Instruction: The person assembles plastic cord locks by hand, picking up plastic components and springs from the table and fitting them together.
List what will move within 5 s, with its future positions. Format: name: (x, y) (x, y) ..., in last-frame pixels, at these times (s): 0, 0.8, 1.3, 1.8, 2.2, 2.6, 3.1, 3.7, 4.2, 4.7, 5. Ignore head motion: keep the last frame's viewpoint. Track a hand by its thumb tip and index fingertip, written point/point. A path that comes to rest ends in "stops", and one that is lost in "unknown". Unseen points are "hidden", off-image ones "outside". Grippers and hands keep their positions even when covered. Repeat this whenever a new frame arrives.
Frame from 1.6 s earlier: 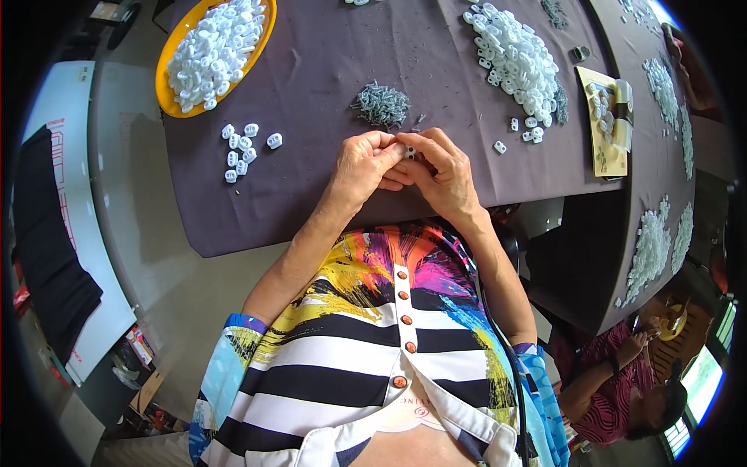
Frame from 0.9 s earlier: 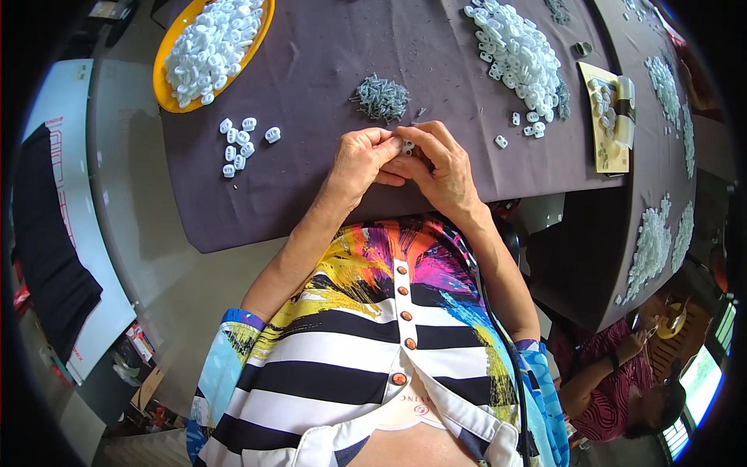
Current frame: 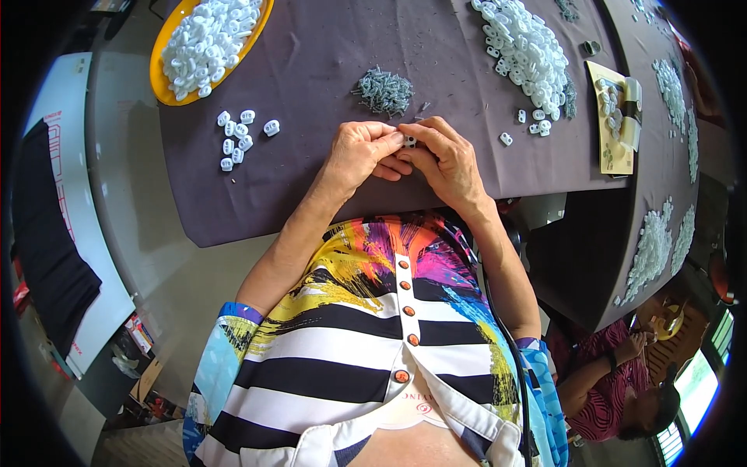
right hand: (410, 151)/(406, 127) (409, 152)/(404, 127) (410, 153)/(407, 130) (409, 152)/(411, 128) (410, 147)/(416, 145) (412, 142)/(411, 146) (411, 139)/(410, 142) (409, 137)/(408, 141) (410, 145)/(411, 132) (409, 153)/(407, 131) (410, 154)/(403, 129)

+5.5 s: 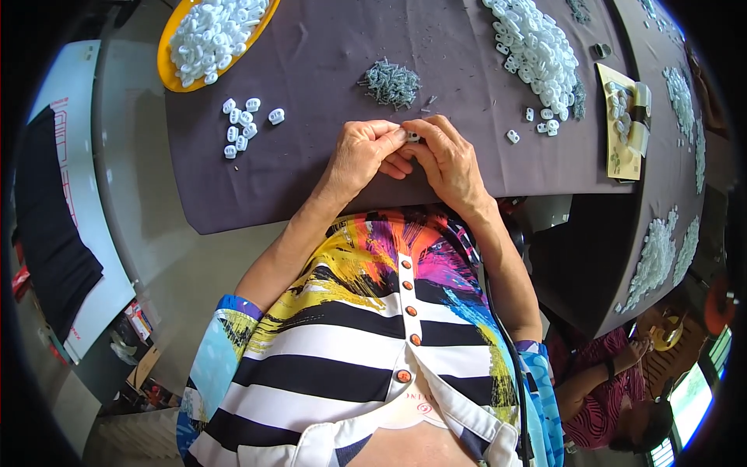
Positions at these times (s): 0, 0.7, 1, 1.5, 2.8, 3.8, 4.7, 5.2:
white plastic cord lock: (412, 137) (413, 138) (413, 139) (413, 138) (404, 135) (299, 123) (264, 131) (264, 131)
left hand: (405, 126)/(413, 141) (403, 127)/(416, 137) (403, 130)/(418, 140) (402, 130)/(418, 141) (392, 124)/(407, 136) (291, 114)/(302, 123) (301, 129)/(307, 142) (416, 148)/(411, 151)
right hand: (416, 146)/(410, 125) (416, 145)/(410, 125) (415, 147)/(412, 129) (419, 147)/(411, 127) (412, 145)/(409, 128) (377, 136)/(368, 122) (399, 162)/(390, 155) (531, 159)/(531, 153)

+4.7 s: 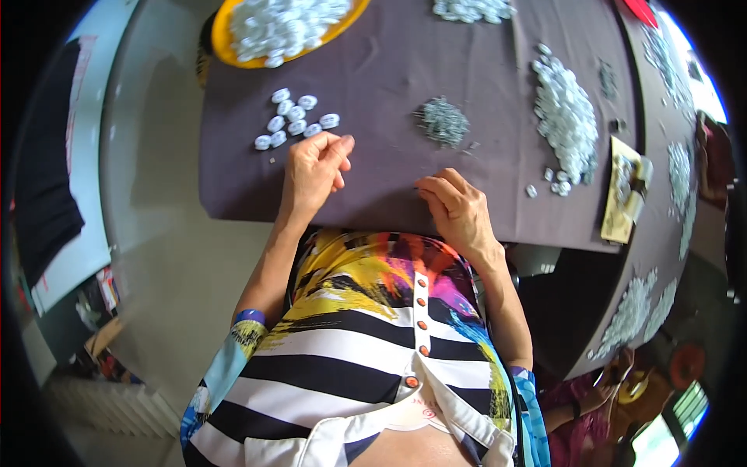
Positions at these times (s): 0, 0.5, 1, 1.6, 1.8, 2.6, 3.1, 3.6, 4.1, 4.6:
white cord lock piece: (531, 190) (531, 190) (513, 187) (440, 159) (442, 161) (446, 173) (449, 175) (453, 178) (456, 169) (456, 166)
small grey spring: (467, 152) (467, 152) (467, 152) hidden hidden (450, 173) (454, 172) (457, 172) stops
left hand: (350, 139)/(350, 153) (449, 183)/(443, 185) (456, 182)/(455, 185) (436, 157)/(439, 162) (438, 157)/(440, 164) (444, 163)/(447, 170) (439, 162)/(440, 162) (446, 176)/(450, 176) (451, 170)/(450, 172) (452, 165)/(451, 169)
right hand: (432, 193)/(426, 185) (542, 212)/(542, 207) (518, 191)/(519, 184) (469, 157)/(469, 148) (466, 159)/(468, 152) (455, 172)/(454, 167) (444, 173)/(447, 167) (461, 177)/(458, 171) (497, 183)/(500, 177) (561, 178)/(561, 171)

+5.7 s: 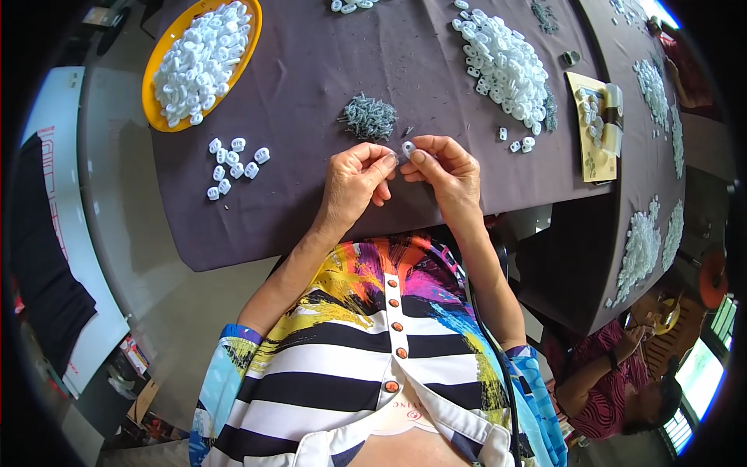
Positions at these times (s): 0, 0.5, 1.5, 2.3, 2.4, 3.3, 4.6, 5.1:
white cord lock shell: (409, 148) (408, 150) (410, 156) (407, 146) (406, 145) (399, 152) (399, 153) (394, 160)
right hand: (416, 151)/(412, 143) (413, 153)/(412, 143) (412, 160)/(407, 149) (418, 149)/(417, 133) (416, 150)/(416, 134) (408, 153)/(405, 144) (396, 168)/(395, 143) (399, 170)/(394, 147)

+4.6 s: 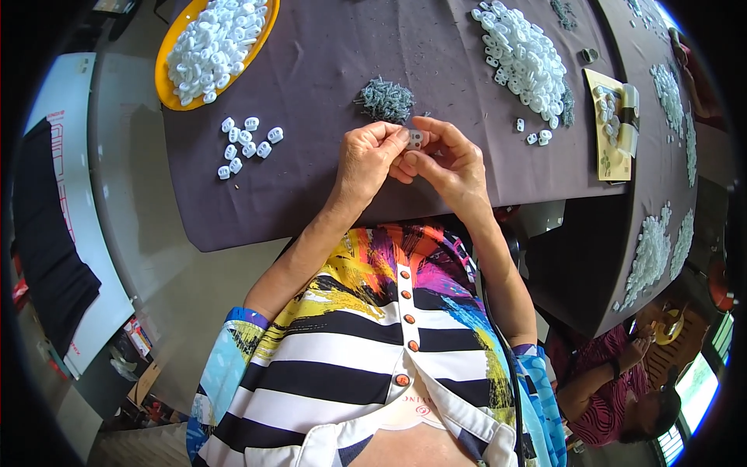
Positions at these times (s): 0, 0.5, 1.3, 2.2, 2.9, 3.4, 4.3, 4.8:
white cord lock piece: (414, 139) (411, 146) (411, 147) (404, 144) (399, 150) stops
white cord lock shell: (416, 139) (411, 146) (411, 147) (404, 144) (399, 150) stops
left hand: (404, 127)/(415, 134) (402, 135)/(411, 145) (405, 140)/(413, 149) (395, 134)/(405, 143) (392, 138)/(401, 147) stops

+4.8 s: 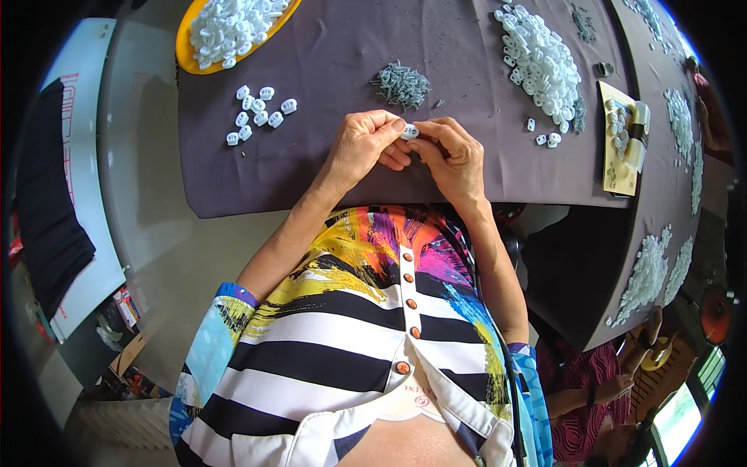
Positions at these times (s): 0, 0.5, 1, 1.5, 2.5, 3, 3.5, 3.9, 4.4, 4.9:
white cord lock piece: (409, 132) (411, 133) (393, 125) (344, 119) (257, 117) stops
white cord lock shell: (409, 132) (411, 133) (393, 125) (344, 119) (257, 117) stops
small grey spring: (438, 104) (438, 104) (438, 104) (438, 104) (439, 106) (429, 118) hidden hidden hidden hidden
left hand: (403, 121)/(410, 131) (403, 122)/(411, 132) (384, 118)/(390, 127) (275, 110)/(279, 119) (391, 127)/(385, 131) (420, 117)/(425, 115) (412, 113)/(417, 116) (416, 113)/(419, 123) (424, 113)/(418, 130) (423, 112)/(417, 134)
right hand: (419, 138)/(417, 126) (418, 141)/(418, 128) (418, 137)/(419, 123) (426, 137)/(423, 127) (445, 113)/(444, 106) (435, 125)/(437, 122) (429, 126)/(432, 120) (433, 130)/(437, 123) (435, 132)/(441, 124) (433, 137)/(435, 128)

